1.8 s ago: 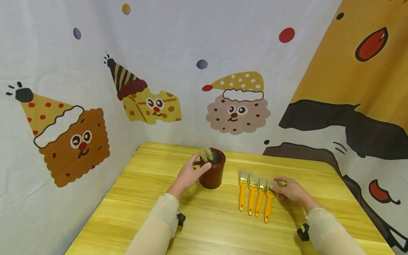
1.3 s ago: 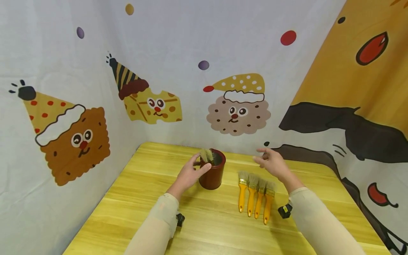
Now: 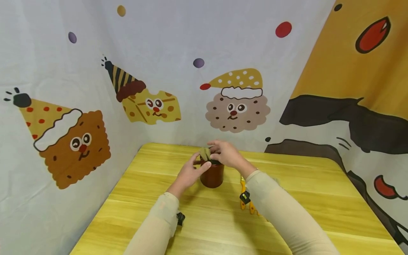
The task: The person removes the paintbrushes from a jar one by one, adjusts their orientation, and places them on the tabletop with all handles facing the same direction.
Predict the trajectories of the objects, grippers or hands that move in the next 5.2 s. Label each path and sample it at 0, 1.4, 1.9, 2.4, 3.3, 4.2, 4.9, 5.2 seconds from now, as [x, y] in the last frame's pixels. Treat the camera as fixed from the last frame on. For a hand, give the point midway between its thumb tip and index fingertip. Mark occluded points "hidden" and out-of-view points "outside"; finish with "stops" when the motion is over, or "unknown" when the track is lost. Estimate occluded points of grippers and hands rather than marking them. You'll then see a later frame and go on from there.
yellow-handled paintbrush: [209, 153] [211, 151] [219, 146] [231, 141] [258, 161] [266, 177] [267, 183] [268, 184]
right hand: [209, 150] [209, 146] [220, 132] [238, 126] [265, 143] [275, 159] [274, 165] [274, 167]

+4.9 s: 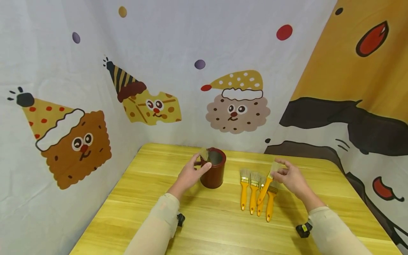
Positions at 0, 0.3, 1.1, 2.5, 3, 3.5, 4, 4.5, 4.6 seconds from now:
yellow-handled paintbrush: [267, 183] [268, 184] [268, 191] [264, 192] [275, 200] [278, 202] [273, 206] stops
right hand: [274, 166] [274, 168] [275, 174] [272, 176] [279, 182] [282, 185] [282, 178] [260, 161] [246, 153]

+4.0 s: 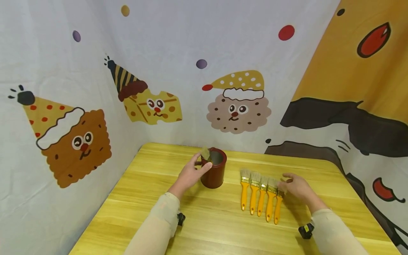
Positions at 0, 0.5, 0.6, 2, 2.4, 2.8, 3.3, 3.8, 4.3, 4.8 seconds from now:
yellow-handled paintbrush: [205, 154] [205, 154] [205, 154] [212, 154] [233, 134] [283, 154] [293, 201] [289, 206] [286, 205] [281, 202]
right hand: [282, 178] [261, 162] [247, 153] [209, 150] [238, 119] [290, 135] [298, 180] [292, 188] [289, 187] [284, 184]

